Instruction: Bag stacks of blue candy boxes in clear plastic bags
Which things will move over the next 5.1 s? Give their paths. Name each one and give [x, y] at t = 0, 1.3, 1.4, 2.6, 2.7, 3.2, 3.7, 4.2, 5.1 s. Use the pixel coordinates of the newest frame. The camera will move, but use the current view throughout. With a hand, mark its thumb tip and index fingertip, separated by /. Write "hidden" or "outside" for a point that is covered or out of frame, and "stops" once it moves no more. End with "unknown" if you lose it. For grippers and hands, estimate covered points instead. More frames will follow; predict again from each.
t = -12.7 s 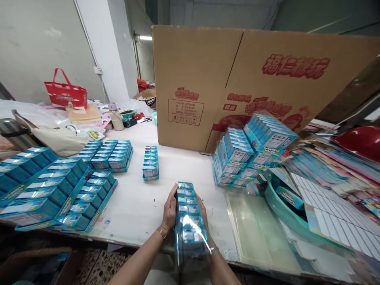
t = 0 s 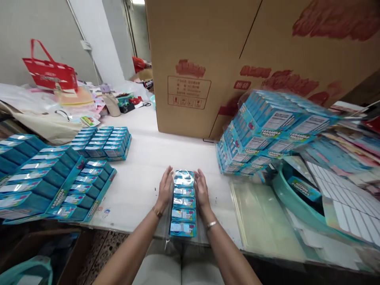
tray of blue candy boxes: [183, 203] [183, 204] [183, 204] [183, 207] [183, 207] [183, 205] [206, 150] [210, 153] [209, 157]
clear plastic bag: [183, 208] [183, 208] [183, 209] [183, 209] [183, 209] [183, 204] [206, 150] [210, 153] [209, 157]
left hand: [172, 175]/[174, 169] [180, 165]/[181, 165] [179, 164]/[181, 164] [180, 170]/[179, 177] [180, 169]/[179, 176] [167, 197]/[173, 190] [201, 142]/[207, 144] unknown
right hand: [198, 178]/[196, 172] [190, 170]/[191, 169] [192, 170]/[192, 169] [199, 197]/[193, 188] [199, 197]/[193, 187] [199, 210]/[195, 197] [211, 149]/[212, 144] [214, 150]/[218, 150] [79, 202]/[104, 185]

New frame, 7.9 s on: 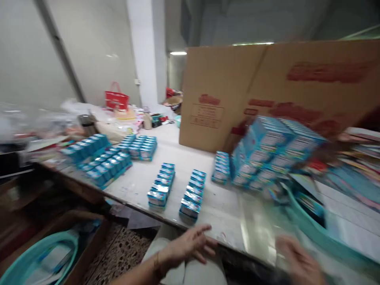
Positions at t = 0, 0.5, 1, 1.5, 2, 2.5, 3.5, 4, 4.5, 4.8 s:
tray of blue candy boxes: [193, 194] [193, 194] [193, 194] [193, 194] [193, 194] [193, 194] [196, 191] [205, 193] [202, 186] [203, 186]
clear plastic bag: [261, 237] [185, 264] outside [184, 248] [191, 250] [191, 265] [179, 236] [213, 161] [210, 161] [213, 164]
left hand: [205, 236]/[211, 228] [209, 237]/[209, 219] [184, 239]/[186, 241] [188, 184]/[186, 187] [192, 186]/[189, 192] [190, 206]/[196, 214] unknown
right hand: [272, 239]/[268, 244] [178, 279]/[179, 275] outside [206, 248]/[203, 229] [229, 273]/[213, 266] [217, 218]/[217, 230] [206, 206]/[197, 206] [218, 188]/[219, 197] unknown

